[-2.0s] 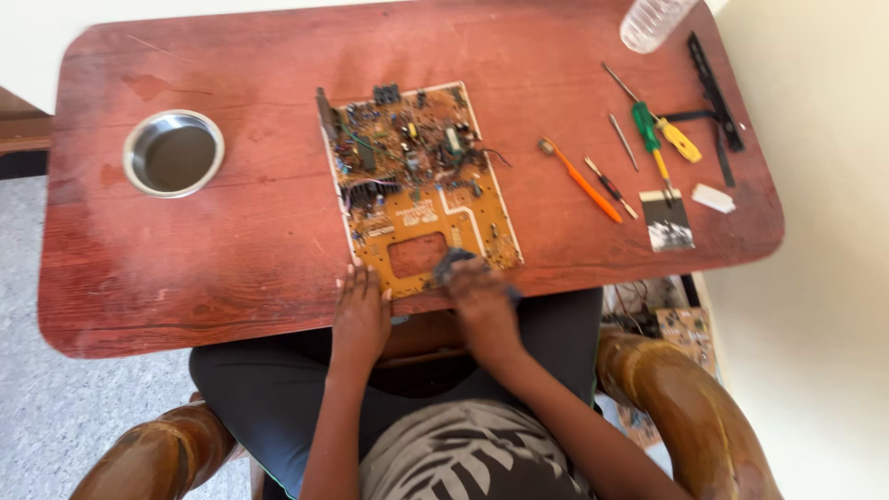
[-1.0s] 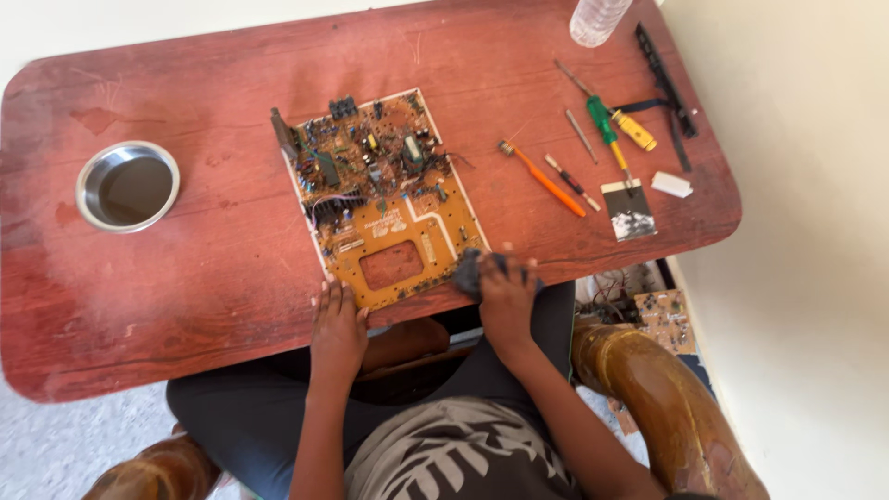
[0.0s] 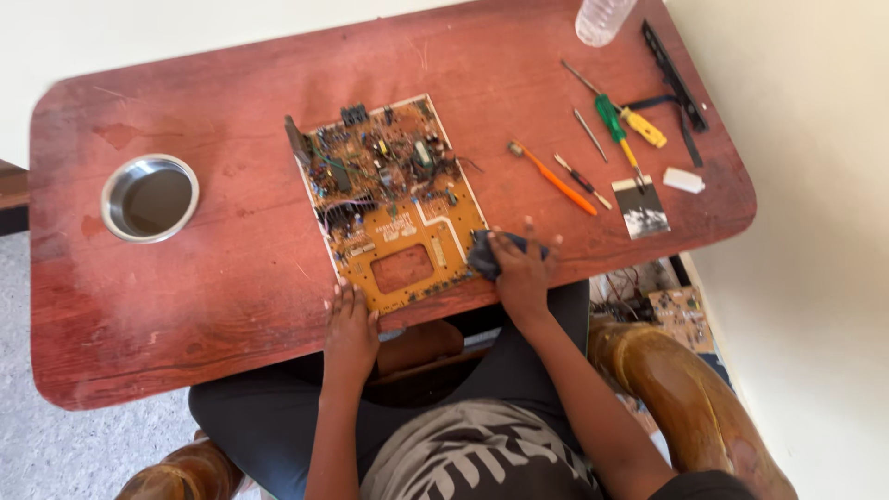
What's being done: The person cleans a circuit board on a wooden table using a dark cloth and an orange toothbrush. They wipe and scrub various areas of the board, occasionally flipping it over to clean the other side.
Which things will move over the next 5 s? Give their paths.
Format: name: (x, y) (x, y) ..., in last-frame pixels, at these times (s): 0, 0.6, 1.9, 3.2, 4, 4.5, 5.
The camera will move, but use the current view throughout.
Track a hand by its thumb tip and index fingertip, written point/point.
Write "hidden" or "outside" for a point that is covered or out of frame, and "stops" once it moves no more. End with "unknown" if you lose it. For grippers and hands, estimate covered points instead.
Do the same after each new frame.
dark cloth: (489, 253) (485, 244) (422, 249) (424, 234) (425, 230) (507, 236) (461, 251)
left hand: (375, 309)/(358, 285) (373, 312)/(356, 286) (373, 313)/(357, 286) (375, 314)/(358, 288) (378, 318)/(362, 288) (377, 319)/(355, 287) (449, 292)/(440, 255)
right hand: (506, 264)/(491, 234) (503, 249)/(481, 224) (445, 263)/(439, 231) (444, 256)/(434, 227) (430, 250)/(412, 230) (510, 236)/(504, 233) (485, 274)/(469, 248)

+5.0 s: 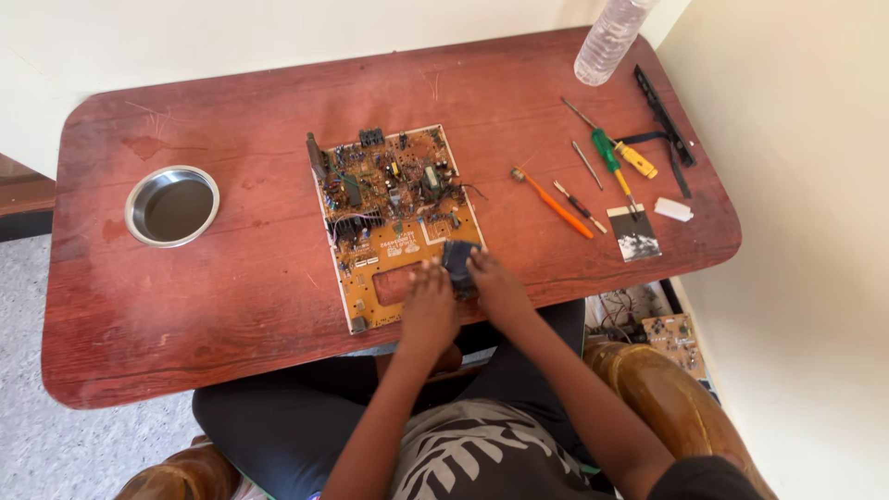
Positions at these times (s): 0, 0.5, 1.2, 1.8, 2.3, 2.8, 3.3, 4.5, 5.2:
dark cloth: (460, 265) (524, 248) (489, 281) (484, 284) (487, 284) (497, 313) (507, 273) (458, 331) (449, 334)
left hand: (447, 304)/(440, 268) (461, 299)/(455, 265) (463, 258)/(469, 263) (471, 253)/(470, 268) (474, 252)/(476, 263) (485, 277)/(481, 259) (488, 261)/(484, 259) (429, 315)/(440, 317) (447, 344)/(446, 332)
right hand: (482, 288)/(468, 263) (539, 257)/(532, 246) (498, 276)/(479, 264) (491, 282)/(475, 262) (499, 280)/(480, 260) (511, 310)/(491, 290) (522, 276)/(521, 261) (477, 309)/(465, 319) (459, 330)/(461, 331)

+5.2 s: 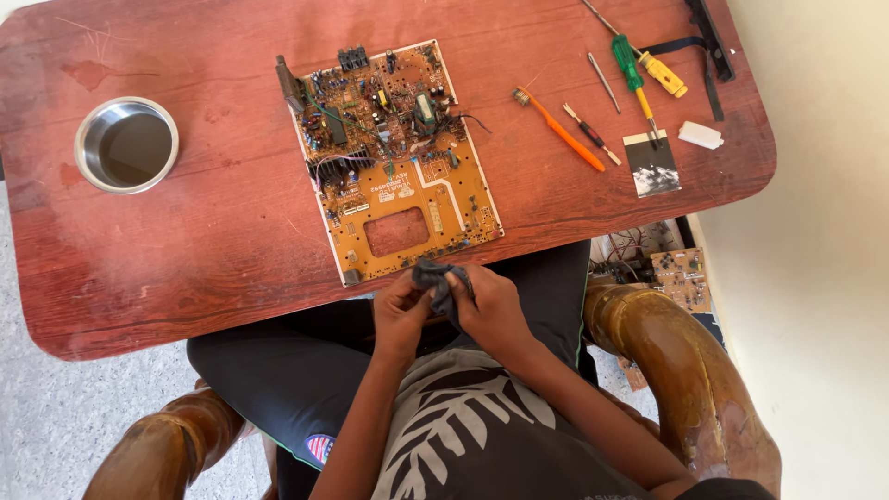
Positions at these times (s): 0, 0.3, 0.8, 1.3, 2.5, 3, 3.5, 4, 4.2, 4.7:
dark cloth: (440, 283) (452, 298) (459, 270) (473, 256) (489, 277) (476, 238) (475, 232) (484, 243) (487, 247) (476, 239)
left hand: (439, 293)/(438, 281) (433, 299)/(438, 288) (451, 271)/(447, 258) (439, 271)/(437, 267) (466, 255)/(467, 255) (460, 221)/(456, 202) (466, 205)/(467, 202) (475, 203)/(468, 207) stops
right hand: (450, 280)/(453, 280) (452, 276)/(449, 299) (462, 256)/(458, 275) (498, 243)/(466, 250) (477, 264)/(478, 252) (479, 217)/(487, 216) (475, 215)/(482, 213) (479, 212)/(484, 208) (483, 216)/(486, 209) (481, 226)/(483, 212)

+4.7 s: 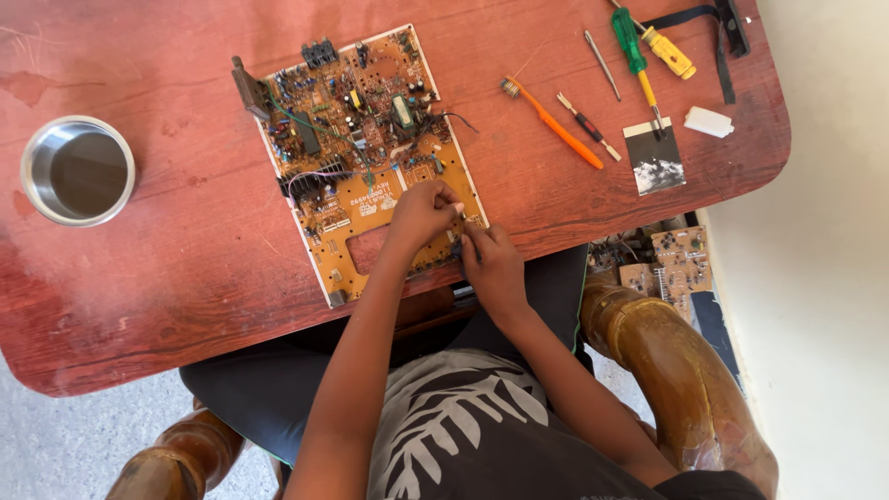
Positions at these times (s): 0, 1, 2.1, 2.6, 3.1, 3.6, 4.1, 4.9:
dark cloth: (460, 251) (475, 231) (492, 193) (493, 218) (474, 218) (445, 195) (434, 198) (394, 219)
left hand: (462, 205)/(455, 205) (466, 195)/(455, 185) (435, 259)/(427, 238) (412, 238)/(405, 225) (437, 262)/(402, 208) (439, 263)/(416, 216) (437, 266)/(421, 215) (377, 276)/(325, 226)
right hand: (465, 237)/(467, 221) (468, 221)/(473, 218) (502, 168)/(509, 152) (513, 206)/(508, 186) (514, 246)/(484, 210) (465, 205)/(452, 174) (441, 227)/(431, 190) (402, 239)/(379, 206)

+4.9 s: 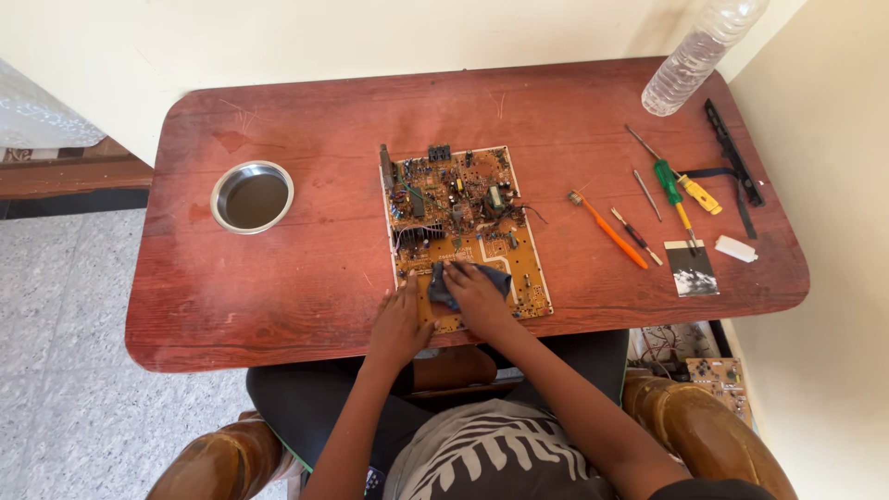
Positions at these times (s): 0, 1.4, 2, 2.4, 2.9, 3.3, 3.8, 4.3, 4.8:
dark cloth: (461, 282) (474, 290) (474, 280) (471, 273) (455, 267) (454, 261) (453, 255) (448, 250) (459, 248)
left hand: (439, 325)/(407, 275) (382, 361)/(362, 334) (428, 324)/(414, 298) (427, 319)/(413, 290) (430, 325)/(417, 288) (428, 325)/(413, 283) (422, 320)/(410, 285) stops
right hand: (464, 300)/(451, 269) (487, 285)/(474, 272) (493, 300)/(464, 277) (478, 285)/(456, 264) (451, 293)/(441, 258) (455, 291)/(439, 257) (452, 271)/(436, 250) (447, 271)/(430, 251) (455, 262)/(449, 242)

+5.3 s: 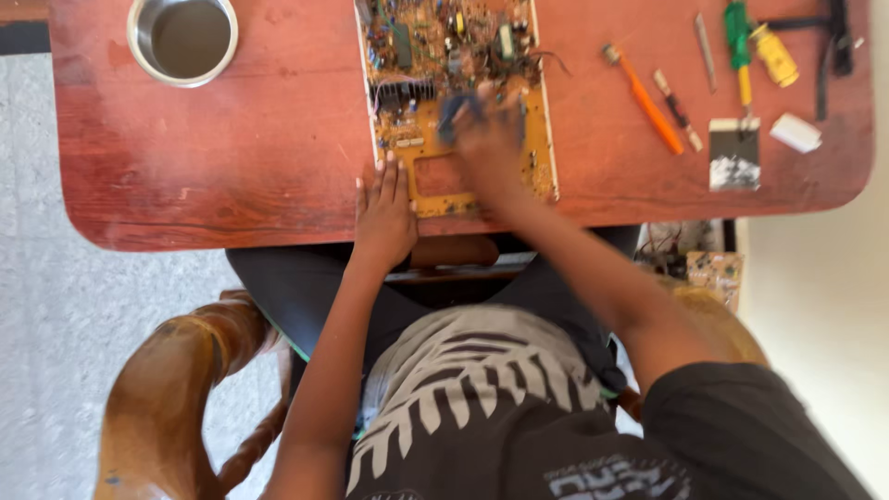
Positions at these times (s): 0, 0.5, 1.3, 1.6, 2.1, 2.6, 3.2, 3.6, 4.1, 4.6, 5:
dark cloth: (472, 119) (470, 128) (459, 127) (457, 133) (446, 134) (461, 131) (489, 126) (487, 144) (514, 130) (486, 163) (470, 168)
left hand: (413, 207)/(402, 168) (415, 207)/(403, 170) (422, 199)/(403, 162) (422, 199)/(408, 162) (423, 198)/(411, 162) (421, 204)/(410, 165) (457, 160)/(450, 122) (442, 161)/(455, 127) (440, 162)/(394, 120) (425, 150)/(386, 101) (423, 151)/(387, 101)
right hand: (464, 144)/(460, 115) (462, 154)/(457, 121) (457, 150)/(446, 115) (460, 152)/(445, 118) (454, 156)/(436, 125) (470, 156)/(448, 125) (488, 154)/(481, 121) (490, 170)/(474, 138) (515, 186)/(514, 138) (490, 186)/(478, 159) (479, 191)/(457, 161)

